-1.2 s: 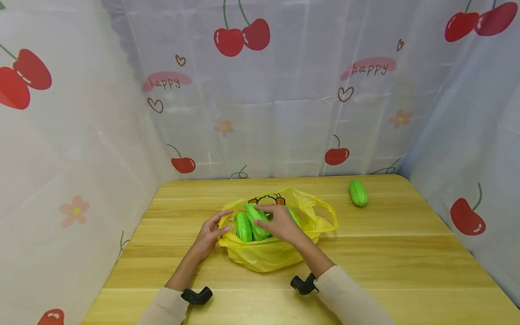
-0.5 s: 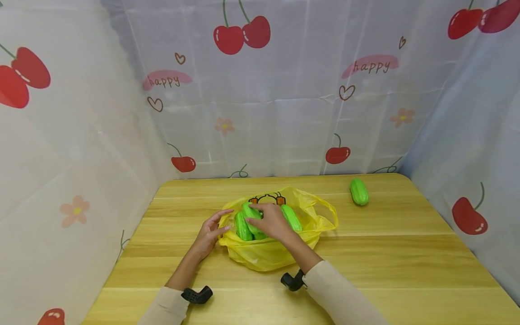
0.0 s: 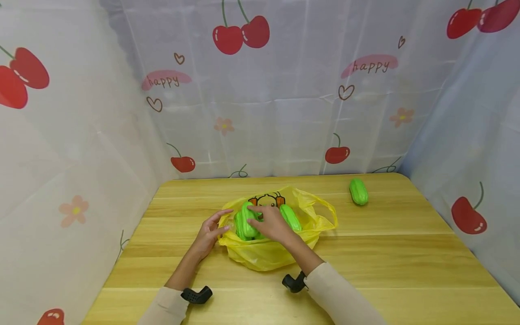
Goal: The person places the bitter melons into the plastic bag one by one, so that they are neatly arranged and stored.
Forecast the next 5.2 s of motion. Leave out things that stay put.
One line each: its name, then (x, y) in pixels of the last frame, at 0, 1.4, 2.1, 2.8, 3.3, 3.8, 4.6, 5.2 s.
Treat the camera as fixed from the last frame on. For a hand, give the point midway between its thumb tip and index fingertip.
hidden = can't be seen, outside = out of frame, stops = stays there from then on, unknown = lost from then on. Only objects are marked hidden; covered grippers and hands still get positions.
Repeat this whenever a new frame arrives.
right hand: (249, 214) (274, 199) (298, 186) (319, 174) (329, 172) (342, 171) (357, 179) (359, 186)

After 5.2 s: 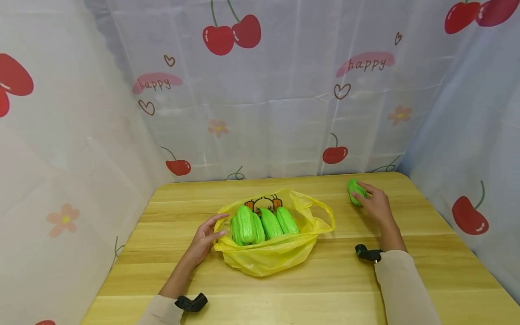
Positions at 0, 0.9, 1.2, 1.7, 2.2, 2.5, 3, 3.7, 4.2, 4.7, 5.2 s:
green bitter melon: (357, 192) (357, 192) (357, 192) (357, 193) (354, 187) (352, 182) (345, 175) (332, 173) (318, 178) (300, 185) (283, 196)
right hand: (357, 187) (356, 190) (357, 190) (357, 190) (356, 184) (355, 178) (349, 173) (334, 174) (321, 178) (304, 187) (288, 198)

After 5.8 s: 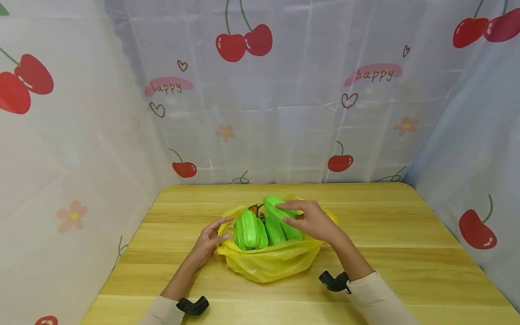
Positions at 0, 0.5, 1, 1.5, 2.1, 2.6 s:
green bitter melon: (279, 210) (273, 218) (270, 223) (270, 223) stops
right hand: (282, 214) (274, 222) (270, 225) stops

